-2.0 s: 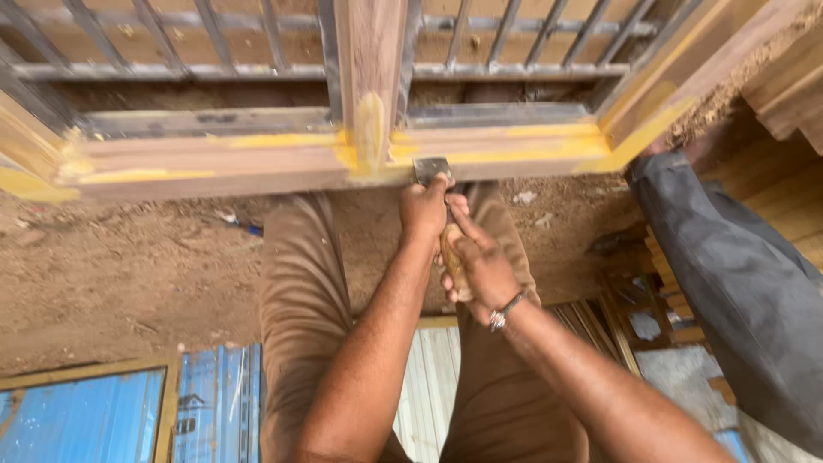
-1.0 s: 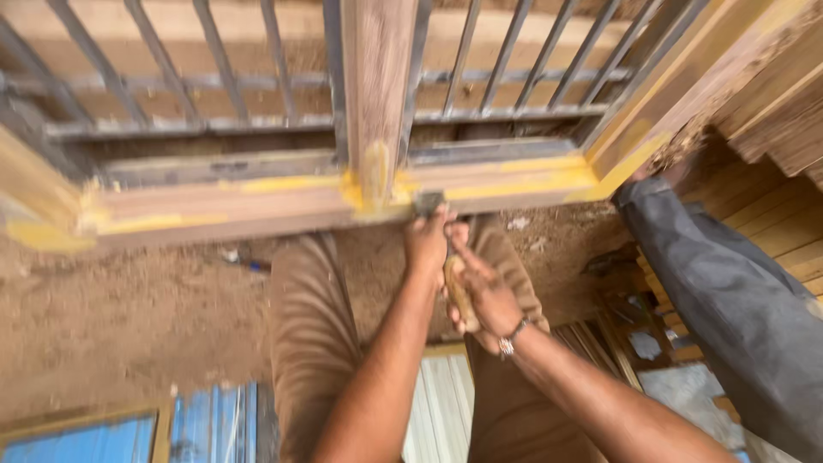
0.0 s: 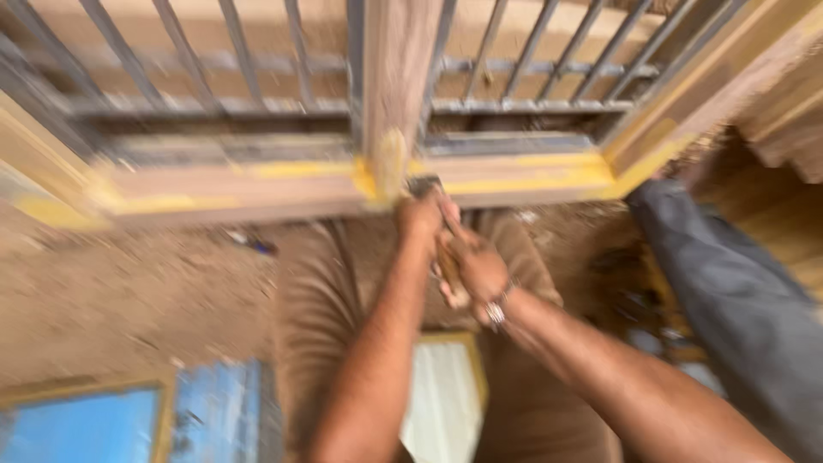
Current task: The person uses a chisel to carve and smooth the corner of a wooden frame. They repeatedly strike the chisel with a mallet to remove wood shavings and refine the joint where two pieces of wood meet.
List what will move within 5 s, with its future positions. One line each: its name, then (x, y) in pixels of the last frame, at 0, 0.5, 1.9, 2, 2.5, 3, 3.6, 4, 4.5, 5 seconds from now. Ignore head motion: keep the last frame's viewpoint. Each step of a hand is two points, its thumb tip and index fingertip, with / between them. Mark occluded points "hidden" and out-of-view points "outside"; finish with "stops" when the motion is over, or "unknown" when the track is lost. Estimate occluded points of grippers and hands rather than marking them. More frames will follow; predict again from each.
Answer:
wide chisel with wooden handle: (441, 239) (468, 236) (470, 218) (485, 229) (549, 182) (484, 169) (517, 153) (492, 145) (506, 150) (488, 209)
left hand: (436, 187)/(441, 200) (455, 191)/(465, 200) (456, 178)/(470, 194) (471, 183)/(484, 193) (440, 73)/(385, 31) (460, 52)/(404, 39) (447, 49)/(371, 6) (435, 34)/(377, 21) (439, 30)/(368, 3) (478, 177)/(477, 191)
right hand: (445, 237)/(437, 236) (471, 261)/(469, 220) (470, 248)/(475, 210) (481, 255)/(484, 210) (551, 191)/(530, 163) (510, 196)/(492, 166) (523, 175)/(510, 142) (507, 164)/(490, 137) (494, 165)/(475, 130) (496, 243)/(495, 195)

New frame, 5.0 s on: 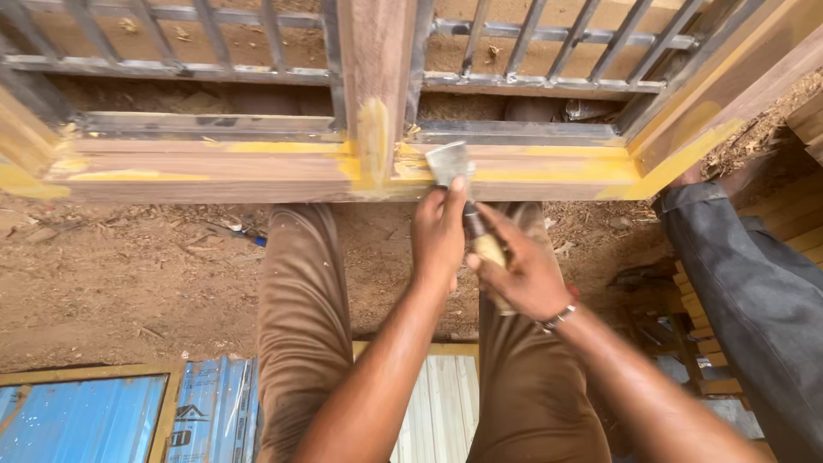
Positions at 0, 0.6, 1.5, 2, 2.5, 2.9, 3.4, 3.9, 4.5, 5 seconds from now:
wide chisel with wooden handle: (473, 221) (441, 231) (431, 236) (440, 224) (461, 237) (444, 228) (449, 238) (440, 234) (435, 225) (448, 235)
left hand: (460, 184)/(462, 200) (431, 180)/(449, 196) (432, 177)/(449, 197) (433, 188)/(449, 199) (445, 189)/(462, 202) (440, 182)/(454, 194) (447, 181)/(450, 195) (440, 182)/(449, 197) (439, 174)/(444, 191) (455, 238)/(444, 193)
right hand: (480, 261)/(482, 206) (456, 241)/(448, 211) (435, 233)/(434, 204) (450, 229)/(446, 198) (468, 231)/(459, 204) (453, 226)/(455, 199) (450, 234)/(452, 203) (450, 232)/(448, 202) (445, 232)/(448, 200) (466, 240)/(471, 218)

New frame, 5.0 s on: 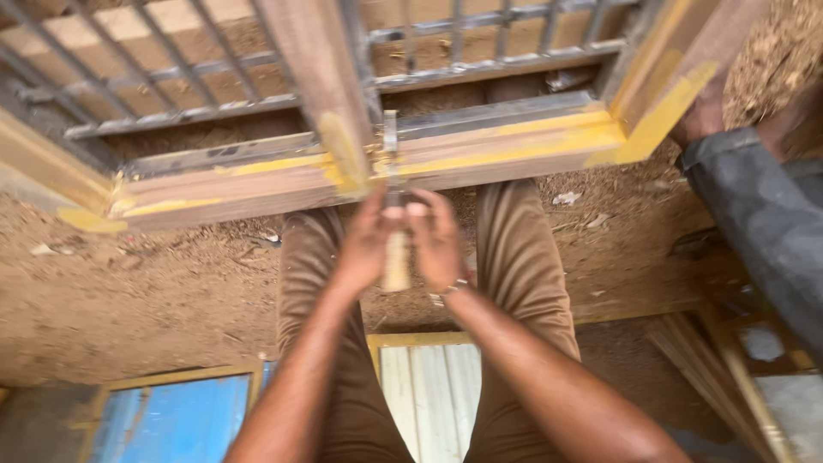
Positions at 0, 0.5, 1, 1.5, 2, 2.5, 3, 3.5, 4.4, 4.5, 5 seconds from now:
wide chisel with wooden handle: (393, 208) (359, 205) (364, 210) (478, 236) (449, 234) (456, 225) (386, 176) (383, 201) (457, 195) (423, 201) (473, 144)
left hand: (396, 210)/(383, 171) (359, 209)/(360, 188) (362, 207)/(359, 187) (368, 218)/(365, 175) (366, 188)/(366, 141) (465, 288)/(512, 276) (431, 243)/(413, 232) (417, 237)/(403, 235) (502, 224)/(482, 221) (487, 223)/(468, 219) (510, 134)/(506, 76)
right hand: (411, 210)/(418, 190) (357, 186)/(369, 159) (366, 185)/(368, 161) (486, 222)/(504, 196) (447, 227)/(471, 194) (486, 203)/(475, 183) (373, 160)/(367, 136) (380, 171)/(365, 154) (444, 177)/(430, 164) (412, 182)/(397, 171) (423, 156)/(418, 141)

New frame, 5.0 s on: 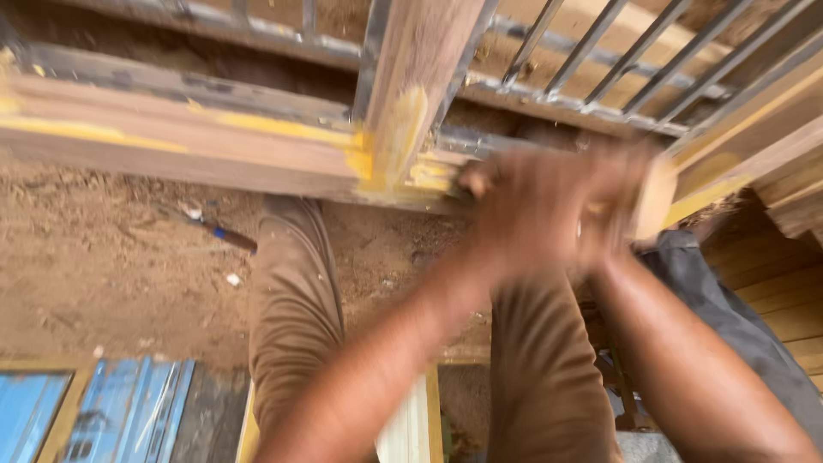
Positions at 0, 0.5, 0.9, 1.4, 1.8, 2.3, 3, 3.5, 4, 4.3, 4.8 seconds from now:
wide chisel with wooden handle: (566, 195) (520, 103) (582, 108) (571, 106) (579, 96) (520, 97) (676, 133) (684, 137) (554, 99) (709, 264) (458, 300)
left hand: (644, 203)/(662, 137) (597, 74)/(569, 33) (679, 63)/(644, 14) (655, 80)/(633, 35) (681, 62)/(653, 34) (588, 74)/(548, 56) (771, 90)/(716, 74) (760, 98)/(738, 98) (628, 80)/(605, 38) (364, 164)/(353, 127) (376, 236)/(365, 201)
right hand: (483, 188)/(475, 168) (414, 139)/(406, 119) (488, 146)/(468, 134) (463, 152)/(458, 130) (467, 153)/(457, 142) (440, 142)/(433, 132) (582, 176)/(578, 159) (655, 178)/(664, 184) (507, 159)/(501, 160) (661, 215)/(674, 200) (427, 273)/(424, 242)

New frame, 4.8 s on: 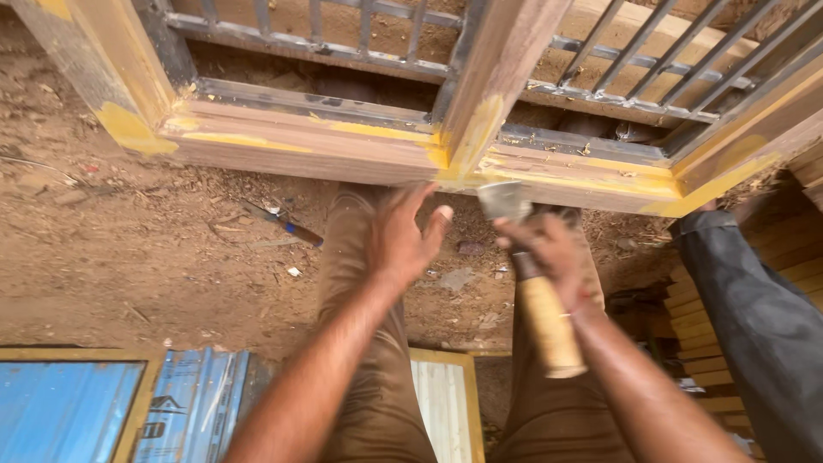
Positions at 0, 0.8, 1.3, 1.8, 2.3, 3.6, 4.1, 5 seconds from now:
wide chisel with wooden handle: (527, 270) (427, 230) (418, 226) (422, 227) (436, 229) (484, 226) (473, 230) (479, 224)
left hand: (454, 218)/(441, 190) (432, 180)/(438, 190) (429, 186)/(432, 196) (432, 182)/(436, 192) (436, 167)/(441, 184) (464, 178)/(490, 193) (469, 175)/(500, 187) (477, 168)/(505, 183)
right hand: (498, 248)/(497, 221) (416, 248)/(431, 213) (405, 235)/(426, 209) (415, 233)/(428, 212) (434, 230)/(433, 208) (485, 270)/(493, 222) (432, 265)/(447, 219) (441, 251)/(456, 215)

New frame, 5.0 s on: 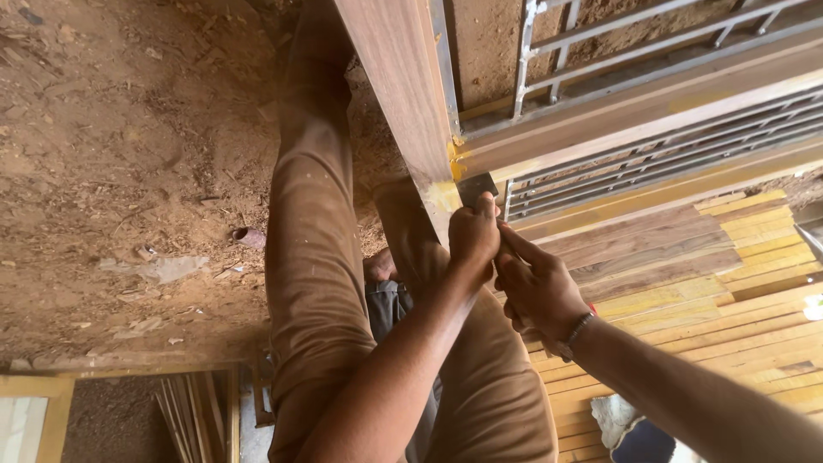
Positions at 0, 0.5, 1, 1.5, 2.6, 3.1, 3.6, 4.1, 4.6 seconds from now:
wide chisel with wooden handle: (502, 247) (504, 229) (493, 244) (490, 228) (488, 228) (490, 239) (480, 220) (491, 236) (501, 249)
left hand: (489, 197)/(500, 219) (492, 178)/(505, 207) (480, 204)/(493, 229) (475, 181)/(493, 215) (487, 177)/(498, 204) (477, 189)/(489, 217) (470, 184)/(481, 211) (480, 184)/(488, 217) (485, 196)/(498, 222)
right hand: (508, 262)/(503, 233) (512, 249)/(507, 215) (500, 266)/(495, 232) (499, 254)/(492, 217) (504, 251)/(498, 216) (499, 255)/(492, 225) (496, 249)/(488, 215) (498, 251)/(491, 209) (512, 270)/(505, 228)

